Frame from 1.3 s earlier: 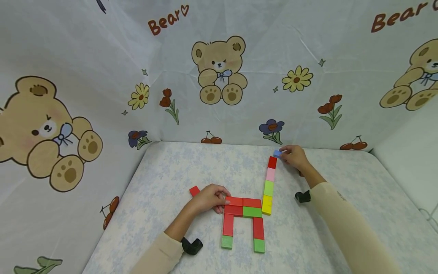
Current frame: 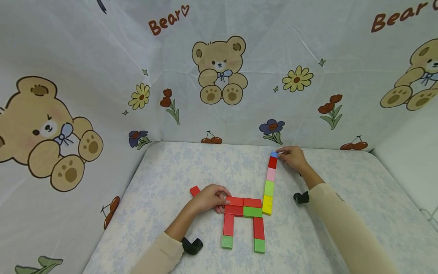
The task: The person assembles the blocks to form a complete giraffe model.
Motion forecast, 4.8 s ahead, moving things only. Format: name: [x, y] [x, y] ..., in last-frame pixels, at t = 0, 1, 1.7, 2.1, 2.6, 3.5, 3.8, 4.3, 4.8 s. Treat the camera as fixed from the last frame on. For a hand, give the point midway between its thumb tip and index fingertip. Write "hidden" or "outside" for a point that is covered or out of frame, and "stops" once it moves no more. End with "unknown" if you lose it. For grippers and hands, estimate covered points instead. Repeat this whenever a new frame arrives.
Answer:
brown angular block: hidden [305, 170] [292, 170] [294, 165] [290, 161] [286, 157] stops
right hand: [281, 154] [311, 166] [297, 166] [299, 163] [294, 162] [290, 156] stops

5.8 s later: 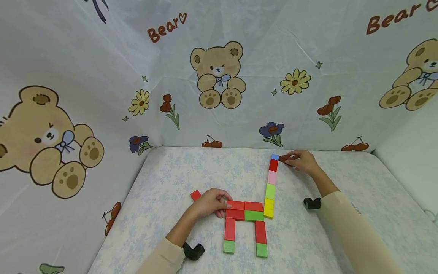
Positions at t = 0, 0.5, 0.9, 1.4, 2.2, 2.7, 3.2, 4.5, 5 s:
red rectangular block: [196, 196] [196, 196] [196, 196] [196, 196] [196, 196] [196, 196] [196, 196] [199, 200] [206, 204]
left hand: [235, 206] [235, 207] [235, 207] [235, 206] [235, 206] [235, 207] [234, 207] [200, 200] [205, 206]
right hand: [290, 159] [290, 159] [291, 159] [297, 161] [293, 177] [276, 203] [267, 213] stops

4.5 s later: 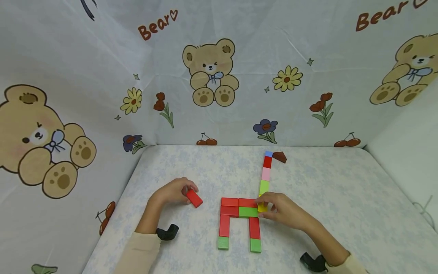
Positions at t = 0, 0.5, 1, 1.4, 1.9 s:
red rectangular block: [194, 198] [201, 202] [204, 203] [209, 203] [212, 203]
left hand: [195, 198] [199, 204] [202, 203] [204, 204] [207, 205]

